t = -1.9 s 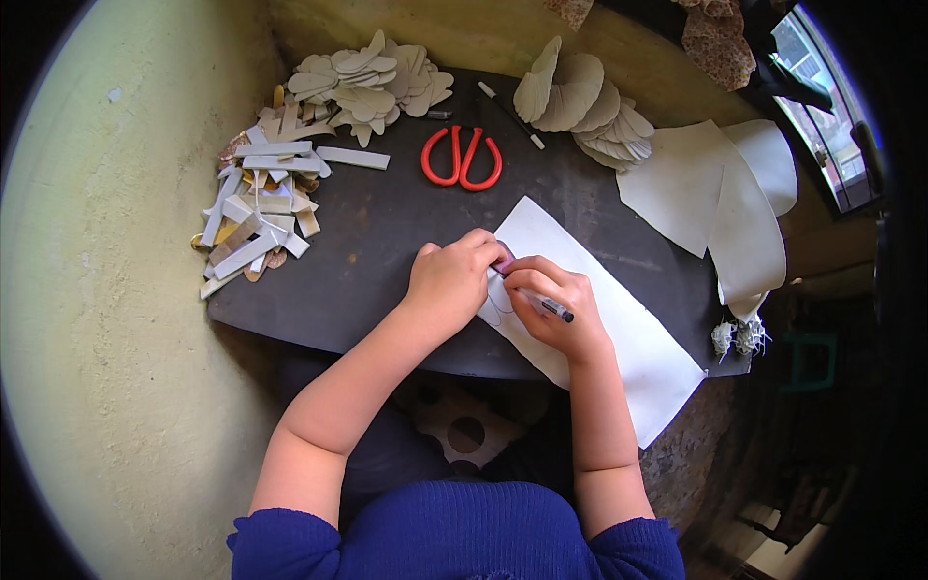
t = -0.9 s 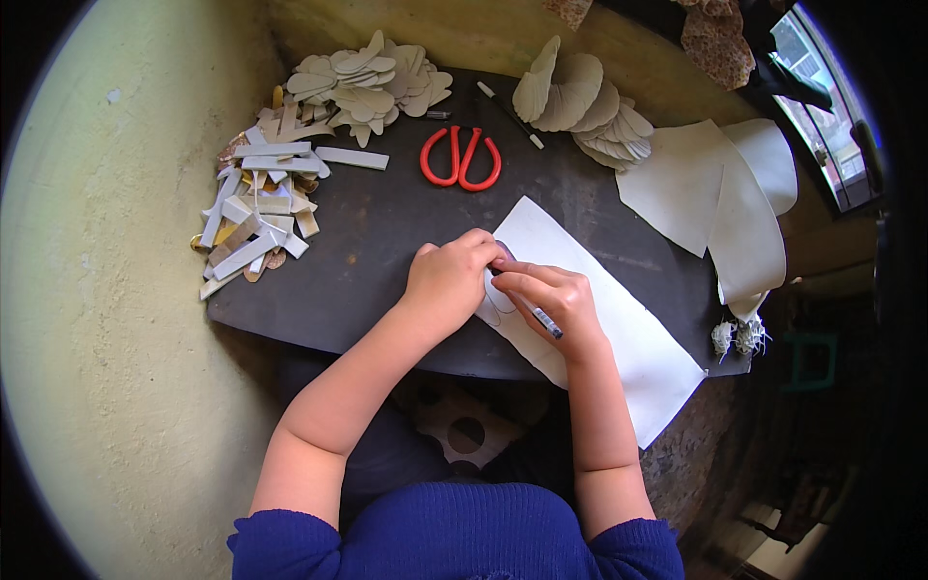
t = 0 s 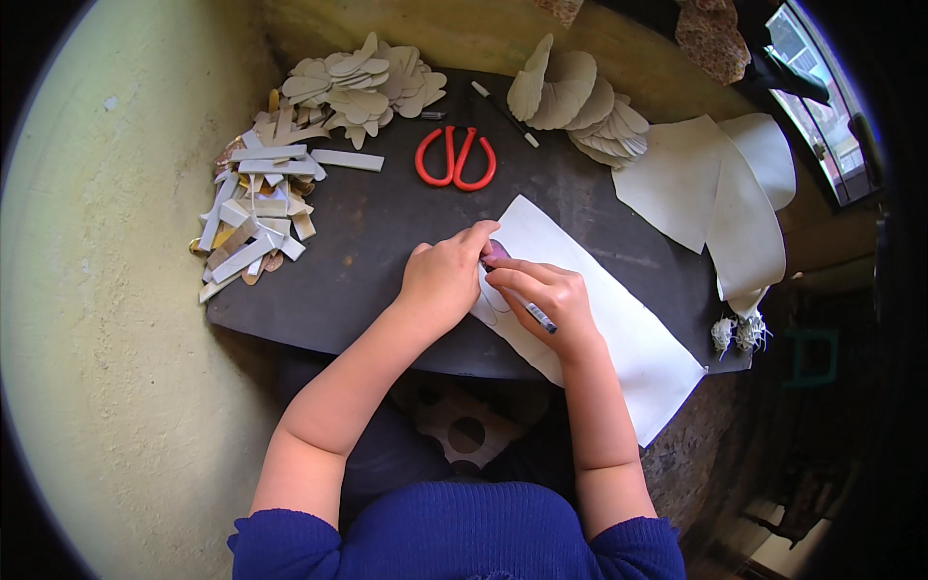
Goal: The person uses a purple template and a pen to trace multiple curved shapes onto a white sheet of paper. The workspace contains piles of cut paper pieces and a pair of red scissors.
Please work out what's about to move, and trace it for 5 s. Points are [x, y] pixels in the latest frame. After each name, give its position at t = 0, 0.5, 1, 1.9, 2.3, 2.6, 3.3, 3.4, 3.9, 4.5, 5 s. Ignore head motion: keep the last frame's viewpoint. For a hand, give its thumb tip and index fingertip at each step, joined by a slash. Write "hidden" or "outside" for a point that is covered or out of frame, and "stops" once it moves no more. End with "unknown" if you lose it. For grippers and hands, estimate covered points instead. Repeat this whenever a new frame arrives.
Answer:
purple petal-shaped template: [496, 254] [494, 258] [504, 263] hidden hidden [522, 271] [520, 266] [519, 265] [518, 262] stops
clear ballpoint pen: [531, 309] [547, 283] [602, 241] [489, 212] [475, 218] [481, 217] [486, 228] [491, 224] [502, 206] [507, 207] [509, 202]
left hand: [472, 257]/[491, 227] [470, 261]/[490, 238] [484, 290]/[491, 273] [501, 310]/[514, 267] [504, 308]/[516, 269] [503, 310]/[514, 270] [504, 311]/[514, 271] [504, 311]/[515, 270] [501, 310]/[513, 265] stops
right hand: [505, 289]/[498, 279] [508, 280]/[512, 267] [560, 254]/[571, 214] [489, 247]/[488, 230] [481, 248]/[477, 232] [482, 248]/[479, 233] [487, 257]/[485, 242] [488, 252]/[485, 238] [490, 237]/[491, 222] [493, 235]/[494, 220] [494, 230]/[493, 215]

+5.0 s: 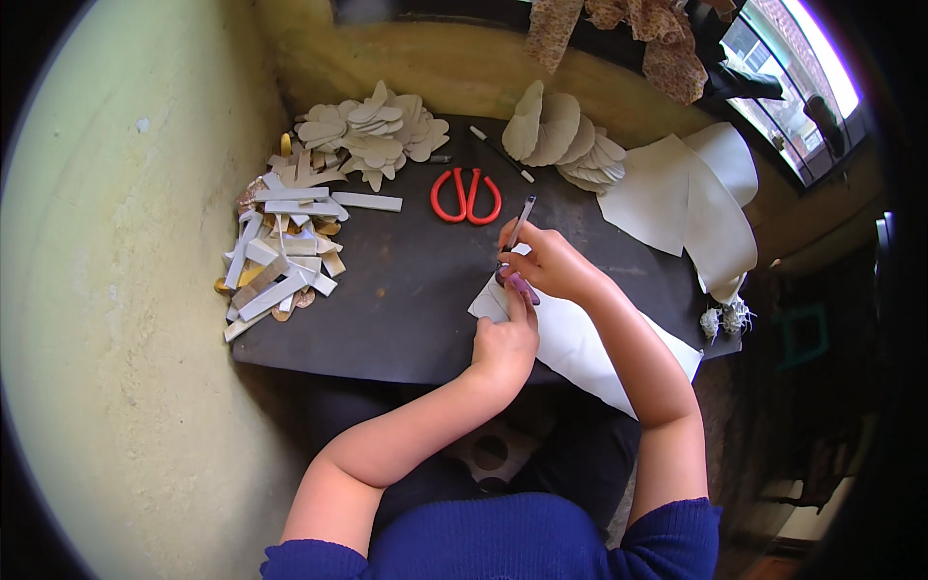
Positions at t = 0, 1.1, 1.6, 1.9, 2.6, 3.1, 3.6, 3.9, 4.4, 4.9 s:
purple petal-shaped template: [521, 286] [517, 286] [513, 288] [513, 287] [506, 258] [537, 248] [528, 258] [528, 271] stops
clear ballpoint pen: [516, 232] [577, 249] [566, 261] [563, 269] [553, 272] [571, 266] [559, 273] [555, 275] [549, 276] [545, 275]
left hand: [509, 332]/[518, 286] [513, 316]/[513, 296] [508, 305]/[507, 270] [510, 302]/[510, 260] [510, 266]/[509, 254] [514, 316]/[501, 268] [501, 293]/[473, 244] [511, 312]/[502, 260] stops
right hand: [506, 258]/[504, 244] [550, 274]/[558, 263] [545, 260]/[544, 250] [544, 264]/[541, 253] [534, 270]/[536, 254] [553, 255]/[556, 244] [545, 264]/[545, 253] [546, 273]/[543, 260] [538, 280]/[535, 263] [531, 289]/[533, 260]

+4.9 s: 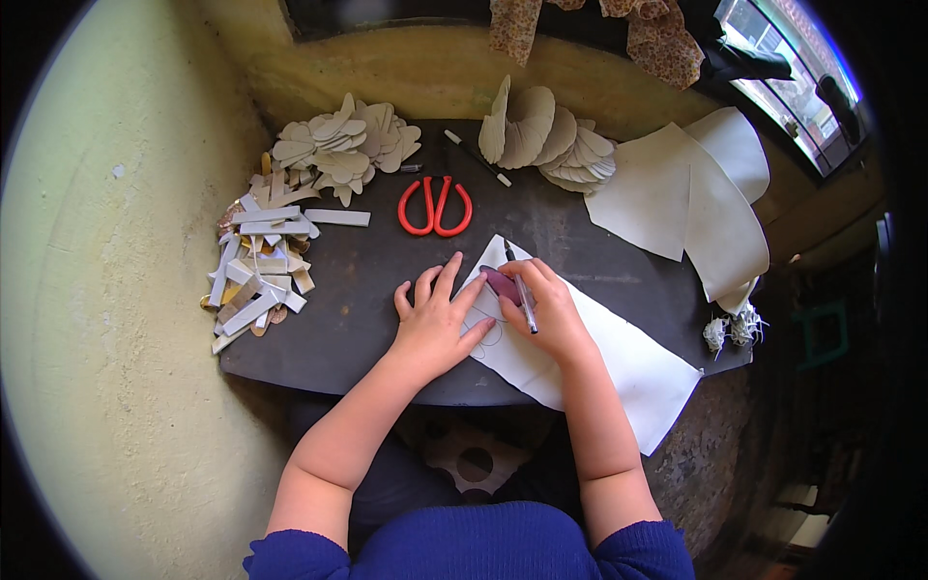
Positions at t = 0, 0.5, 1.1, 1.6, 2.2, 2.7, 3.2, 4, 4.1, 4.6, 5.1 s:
clear ballpoint pen: [521, 287] [518, 289] [517, 291] [516, 291] [515, 291] [514, 291] [516, 293] [525, 286] [539, 285] [561, 261] [653, 254]

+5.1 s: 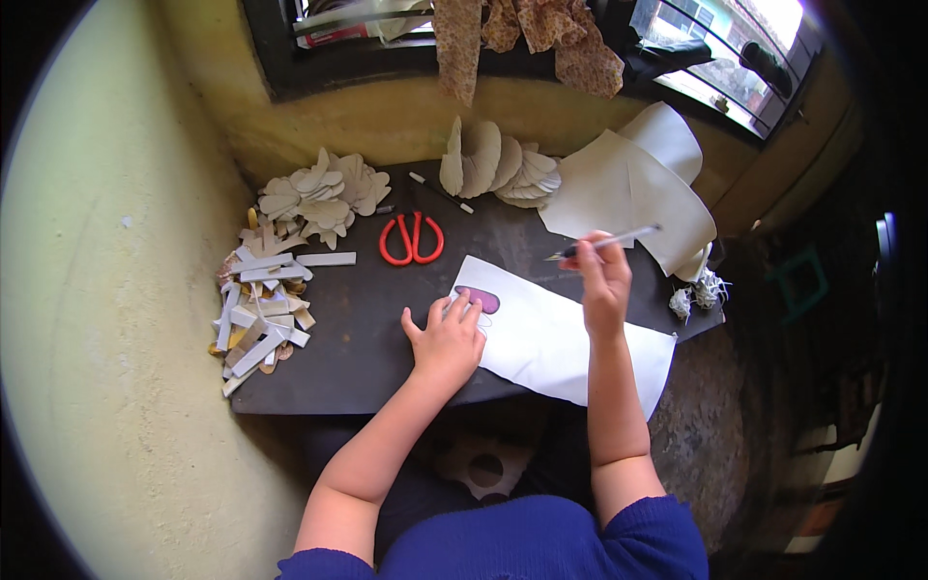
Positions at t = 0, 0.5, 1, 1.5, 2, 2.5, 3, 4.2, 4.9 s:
clear ballpoint pen: [603, 242] [505, 233] [493, 244] stops
left hand: [475, 333]/[473, 308] [500, 346]/[483, 308] [510, 362]/[500, 317] unknown
right hand: [581, 244]/[575, 241] [490, 247]/[492, 247] [478, 262]/[476, 259] unknown

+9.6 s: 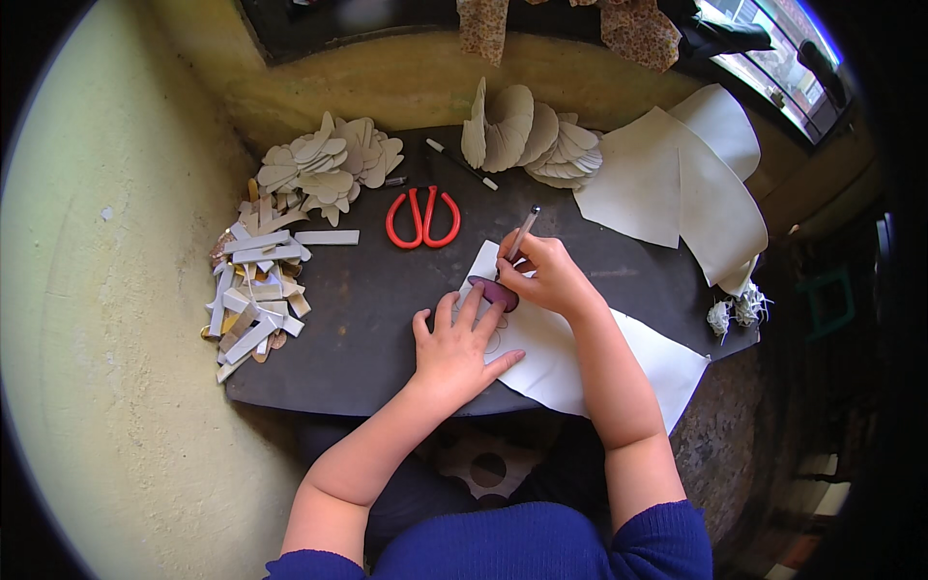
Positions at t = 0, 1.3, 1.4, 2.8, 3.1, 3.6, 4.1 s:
clear ballpoint pen: [518, 241] [524, 241] [524, 241] [528, 248] stops
right hand: [500, 266]/[505, 257] [513, 273]/[515, 262] [514, 273]/[516, 262] [522, 280]/[524, 276] [521, 284]/[525, 282] [519, 287]/[525, 286] [518, 280]/[524, 277]

